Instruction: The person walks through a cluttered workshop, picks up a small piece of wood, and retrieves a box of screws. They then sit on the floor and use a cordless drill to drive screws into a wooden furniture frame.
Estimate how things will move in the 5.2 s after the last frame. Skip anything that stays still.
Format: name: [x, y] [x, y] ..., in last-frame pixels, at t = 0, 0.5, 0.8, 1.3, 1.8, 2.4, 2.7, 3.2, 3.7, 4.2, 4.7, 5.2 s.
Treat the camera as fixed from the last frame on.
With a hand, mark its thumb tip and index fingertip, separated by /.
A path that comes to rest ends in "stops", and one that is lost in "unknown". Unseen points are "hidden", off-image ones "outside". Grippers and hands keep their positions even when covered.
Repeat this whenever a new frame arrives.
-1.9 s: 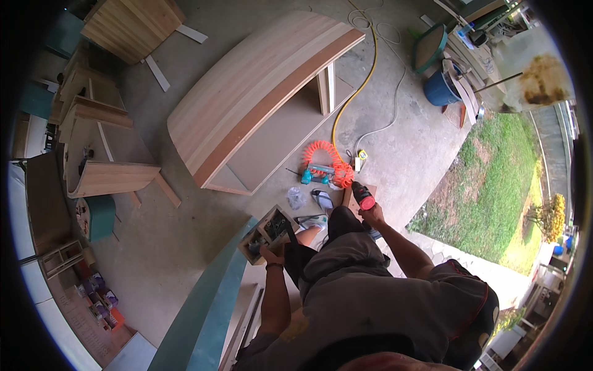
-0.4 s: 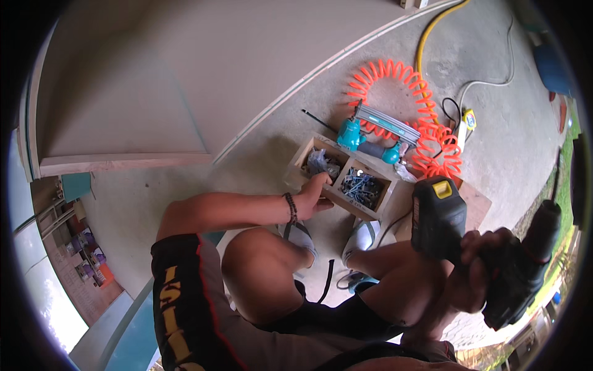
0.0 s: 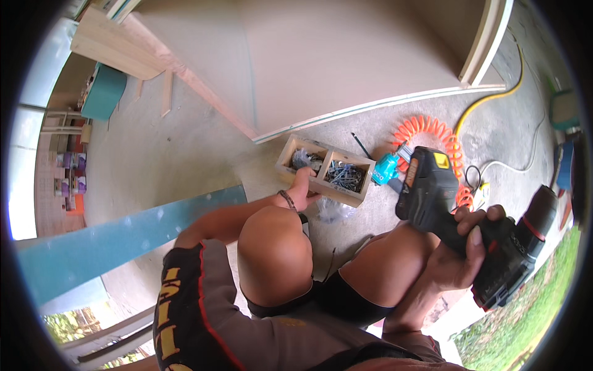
black and red cordless drill: [477, 237] [483, 226] [469, 209] [457, 204] [461, 251] [447, 235] [455, 246] [469, 269] [460, 248] [288, 179] [281, 180] [278, 179]
two-compartment wooden screw box: [325, 170] [298, 159] stops
small metal screw: hidden hidden hidden hidden hidden hidden hidden [314, 153] [285, 146] [254, 148] [253, 147] [252, 139]
left hand: [312, 171]/[319, 178] [290, 167]/[298, 169] [292, 171]/[309, 176] [311, 161]/[314, 155] [315, 162]/[312, 160] [315, 160]/[311, 157] [314, 158]/[311, 154] [311, 156]/[317, 159] [286, 149]/[293, 152] [251, 150]/[256, 141] [250, 145]/[258, 145] [254, 141]/[263, 146]
right hand: [475, 235]/[496, 213] [479, 240]/[526, 205] [470, 221]/[530, 179] [474, 212]/[516, 178] [479, 261]/[512, 240] [464, 256]/[498, 235] [476, 281]/[509, 263] [485, 312]/[505, 296] [448, 246]/[474, 209] [304, 189]/[261, 165] [292, 190]/[255, 173] [286, 194]/[254, 170]

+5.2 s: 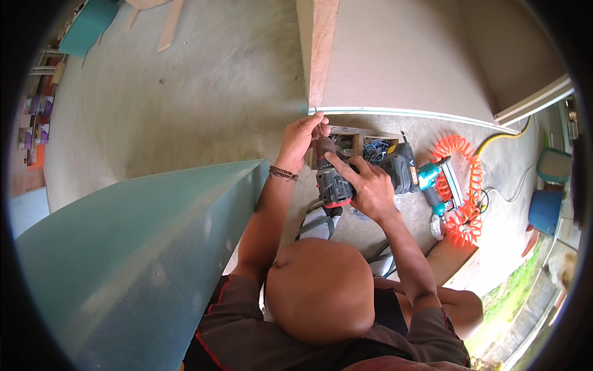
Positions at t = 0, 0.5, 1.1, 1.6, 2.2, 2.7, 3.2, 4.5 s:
black and red cordless drill: [352, 173] [342, 171] [340, 171] [339, 171] [338, 172] [337, 170] [339, 166] [337, 159]
left hand: [321, 114]/[326, 123] [314, 110]/[320, 109] [317, 110]/[322, 109] [316, 109]/[322, 109] [316, 107]/[323, 107] [315, 106]/[321, 105] [314, 151]/[308, 136] [339, 161]/[309, 131]
right hand: [350, 190]/[329, 157] [333, 187]/[323, 149] [332, 186]/[322, 149] [329, 186]/[321, 150] [326, 185]/[322, 149] [329, 180]/[322, 146] [332, 177]/[324, 141] [334, 171]/[321, 139]

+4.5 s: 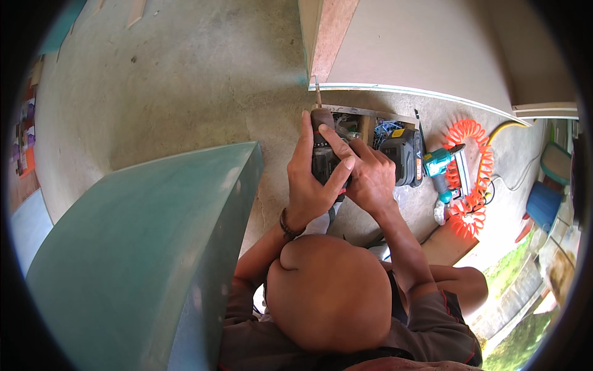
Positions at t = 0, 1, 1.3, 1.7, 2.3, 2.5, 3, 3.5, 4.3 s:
black and red cordless drill: [345, 156] [344, 153] [342, 151] [341, 150] [342, 149] [341, 148] [340, 150] [346, 145] [451, 162]
left hand: [348, 161]/[309, 118] [347, 158]/[308, 115] [346, 156]/[308, 111] [342, 153]/[306, 107] [344, 150]/[308, 104] [347, 150]/[305, 105] [342, 147]/[305, 102] [341, 141]/[309, 100] [310, 75]/[303, 66]
right hand: [339, 165]/[325, 131] [337, 165]/[324, 125] [335, 163]/[323, 123] [332, 163]/[322, 121] [335, 161]/[324, 122] [340, 155]/[325, 118] [338, 158]/[323, 119] [341, 154]/[323, 115] [436, 170]/[473, 134]

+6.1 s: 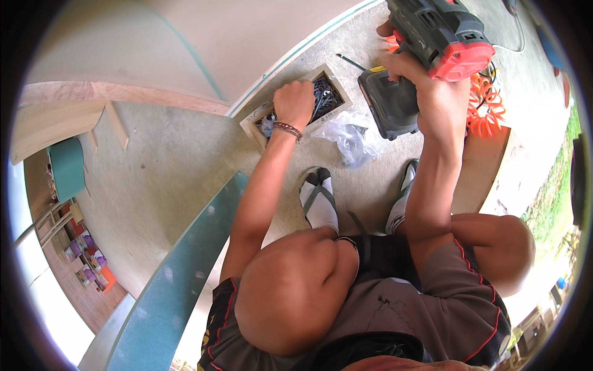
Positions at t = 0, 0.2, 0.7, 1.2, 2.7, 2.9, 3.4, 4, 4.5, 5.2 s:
black and red cordless drill: [426, 51] [433, 56] [427, 61] [425, 60] [475, 66] [473, 49] [299, 111] [152, 204] [50, 181] hidden
small metal screw: hidden hidden hidden hidden hidden [295, 82] [114, 107] [56, 127] hidden hidden
left hand: [309, 93]/[305, 95] [310, 93]/[306, 93] [303, 94]/[306, 94] [300, 97]/[299, 102] [303, 107]/[297, 107] [292, 87]/[290, 82] [117, 114]/[123, 80] [54, 131]/[67, 105] unknown
right hand: [392, 61]/[391, 28] [393, 61]/[401, 24] [394, 60]/[405, 19] [390, 58]/[401, 20] [452, 46]/[459, 25] [441, 46]/[444, 23] [283, 170]/[257, 37] [186, 225]/[83, 132] unknown

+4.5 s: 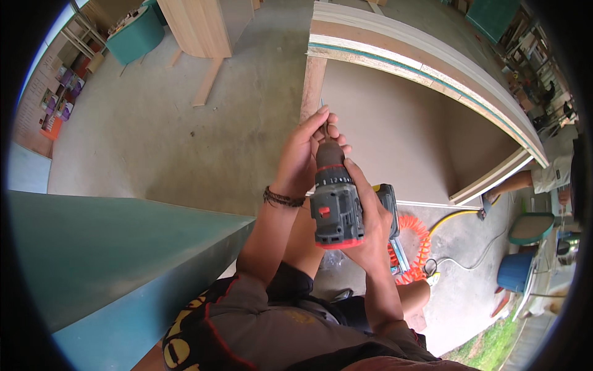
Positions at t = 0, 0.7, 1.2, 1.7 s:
black and red cordless drill: [339, 202] [319, 177] [313, 164] [303, 159]
small metal screw: [322, 104] [314, 80] [312, 74] [312, 72]
left hand: [322, 111]/[333, 120] [311, 85]/[329, 89] [311, 81]/[322, 82] [309, 76]/[323, 83]
right hand: [327, 216]/[353, 164] [299, 197]/[339, 128] [305, 189]/[332, 121] [294, 187]/[326, 119]

